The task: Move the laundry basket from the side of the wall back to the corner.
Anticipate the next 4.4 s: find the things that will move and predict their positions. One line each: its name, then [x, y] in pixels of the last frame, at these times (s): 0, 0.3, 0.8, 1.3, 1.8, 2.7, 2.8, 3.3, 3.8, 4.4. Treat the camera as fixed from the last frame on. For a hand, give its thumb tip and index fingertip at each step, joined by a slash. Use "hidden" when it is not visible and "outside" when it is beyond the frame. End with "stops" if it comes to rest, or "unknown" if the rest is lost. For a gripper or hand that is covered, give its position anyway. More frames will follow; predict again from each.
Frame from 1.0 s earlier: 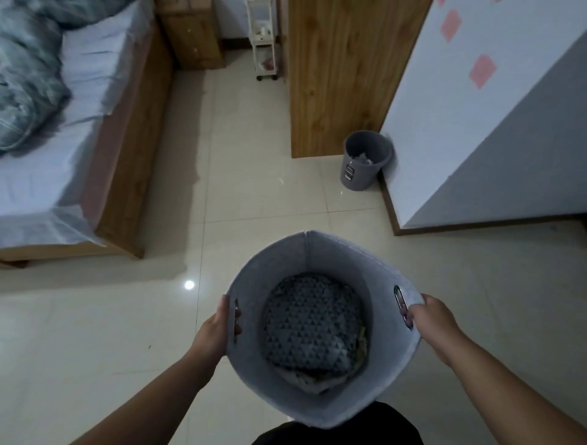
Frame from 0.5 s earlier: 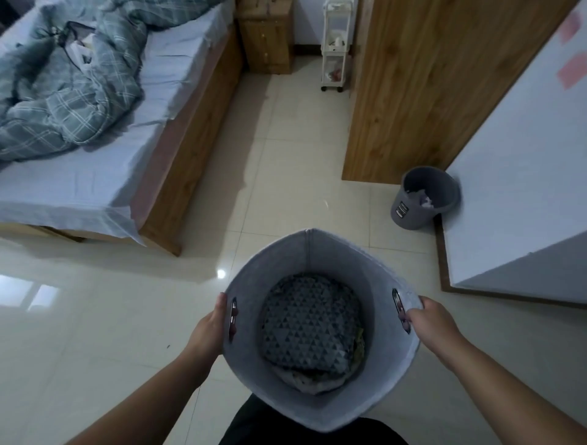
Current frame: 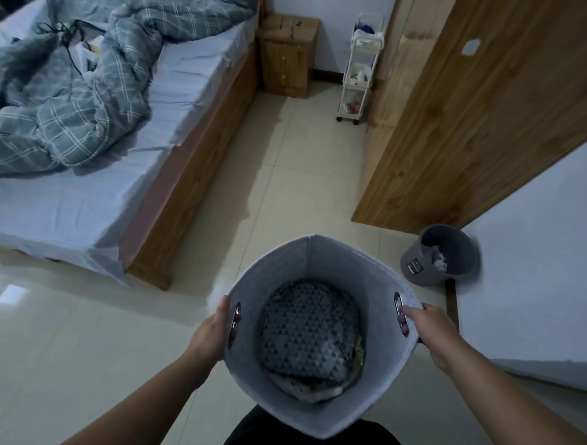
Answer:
gray felt laundry basket with clothes: [319, 335] [312, 251] [316, 166] [304, 101] [304, 57] [336, 18] [340, 16] [351, 35] [349, 78] [351, 82]
left hand: [226, 293]/[245, 325] [230, 207]/[247, 234] [248, 127]/[259, 158] [246, 75]/[258, 102] [259, 28]/[264, 53] outside/[309, 13] outside/[318, 12] [342, 12]/[336, 29] [331, 67]/[333, 71] [336, 70]/[339, 72]
right hand: [404, 313]/[402, 324] [391, 244]/[389, 252] [375, 160]/[372, 164] [357, 97]/[354, 97] [350, 62]/[348, 61] [371, 33]/[369, 27] [372, 30]/[370, 25] [373, 49]/[372, 48] [366, 91]/[365, 88] [366, 97]/[364, 96]

